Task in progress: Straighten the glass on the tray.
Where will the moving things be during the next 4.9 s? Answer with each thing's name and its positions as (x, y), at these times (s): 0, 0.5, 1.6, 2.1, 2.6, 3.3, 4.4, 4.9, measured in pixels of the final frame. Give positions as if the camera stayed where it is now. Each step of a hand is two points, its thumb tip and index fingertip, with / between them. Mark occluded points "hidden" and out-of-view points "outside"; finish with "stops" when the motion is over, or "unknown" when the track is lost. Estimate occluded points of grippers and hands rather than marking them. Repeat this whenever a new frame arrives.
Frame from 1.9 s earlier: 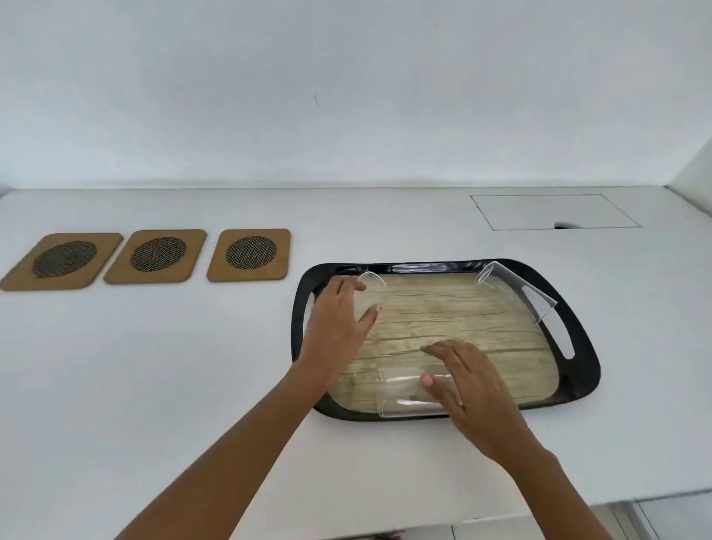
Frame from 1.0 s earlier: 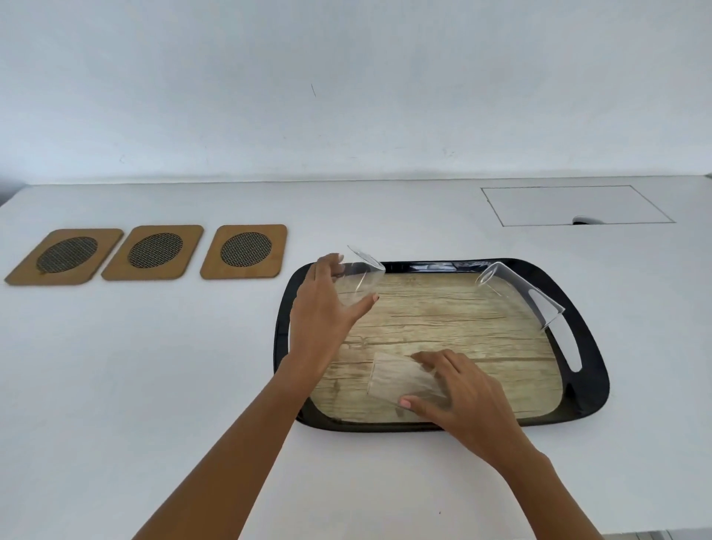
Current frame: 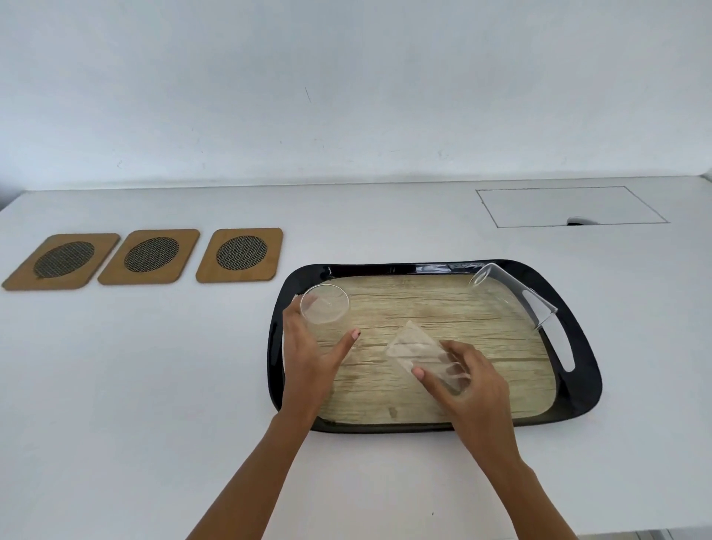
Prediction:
clear drinking glass: (428, 360) (444, 358) (406, 331) (408, 325) stops
clear drinking glass: (514, 297) (514, 297) (514, 297) (514, 297) (512, 298) (516, 297) (491, 316) (491, 310)
left hand: (359, 330)/(310, 292) (457, 395)/(462, 322) (438, 332)/(400, 294) (444, 332)/(397, 284) (459, 335)/(459, 295) (553, 285)/(505, 271) (525, 337)/(489, 292) (492, 346)/(476, 275)
right hand: (418, 369)/(439, 344) (451, 337)/(451, 341) (484, 362)/(486, 352) (493, 339)/(505, 328) (505, 330)/(536, 297) (499, 330)/(513, 300) (532, 369)/(527, 346) (537, 369)/(530, 349)

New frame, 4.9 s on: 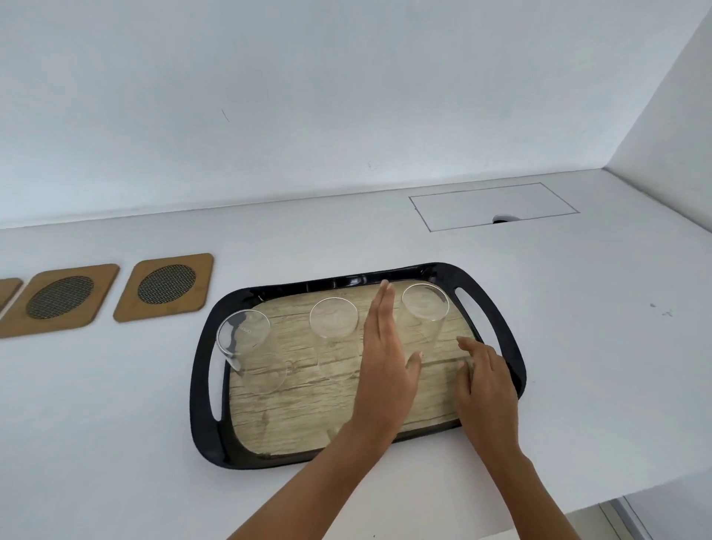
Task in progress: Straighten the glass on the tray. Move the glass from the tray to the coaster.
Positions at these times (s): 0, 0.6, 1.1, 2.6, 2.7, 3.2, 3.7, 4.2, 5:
clear drinking glass: (254, 354) (254, 354) (253, 347) (77, 296) (92, 285) (145, 255) stops
left hand: (419, 352)/(395, 284) (251, 347)/(195, 312) (276, 359)/(246, 317) (96, 302)/(64, 285) (109, 287)/(81, 269) (158, 251)/(134, 233) (165, 255)/(142, 236) (117, 263)/(92, 241) (351, 361)/(337, 305)
right hand: (468, 367)/(460, 348) (419, 402)/(454, 374) (433, 442)/(482, 432) (124, 430)/(157, 386) (126, 420)/(161, 377) (132, 408)/(164, 366) (133, 408)/(165, 366) (137, 409)/(153, 366) (328, 427)/(328, 426)

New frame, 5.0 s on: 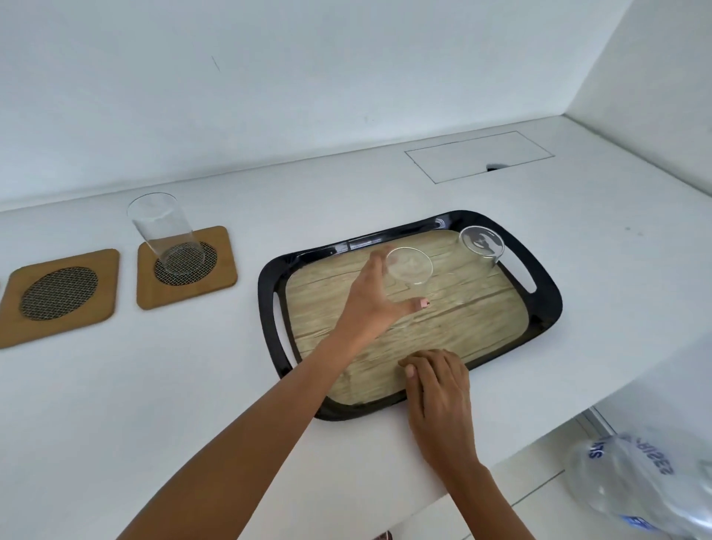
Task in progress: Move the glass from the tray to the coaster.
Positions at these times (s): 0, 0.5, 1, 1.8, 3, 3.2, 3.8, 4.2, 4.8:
clear drinking glass: (405, 287) (390, 283) (209, 304) (3, 286) (35, 261) stops
left hand: (428, 305)/(398, 257) (418, 291)/(381, 244) (246, 307)/(185, 270) (23, 282)/outside (23, 268)/outside (6, 276)/outside (190, 275)/(170, 249) (367, 277)/(353, 248) (495, 270)/(460, 218)
right hand: (418, 367)/(410, 368) (409, 368)/(402, 363) (336, 353)/(328, 342) (135, 357)/(167, 321) (136, 357)/(167, 320) (143, 359)/(166, 320) (298, 352)/(292, 331) (471, 336)/(468, 329) (482, 323)/(473, 321)

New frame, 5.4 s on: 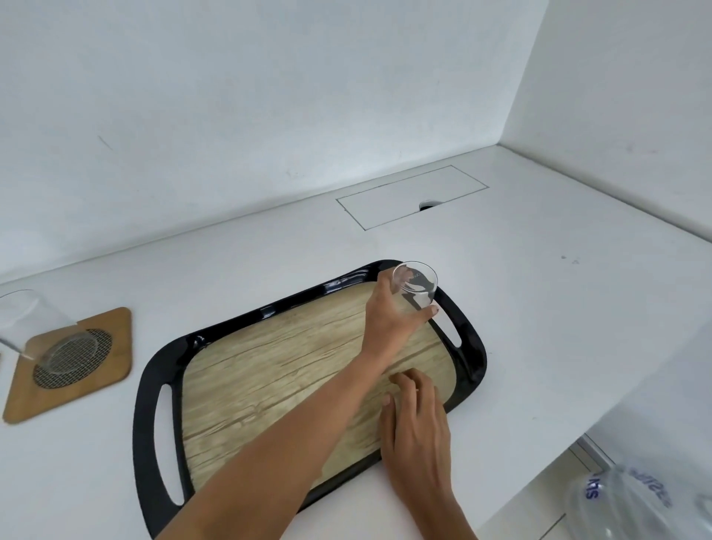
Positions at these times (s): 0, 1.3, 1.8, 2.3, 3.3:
clear drinking glass: (409, 301) (101, 381) outside outside outside
left hand: (437, 309)/(407, 276) (91, 409)/(30, 368) outside outside outside
right hand: (393, 399)/(394, 382) (182, 451)/(179, 429) outside outside outside

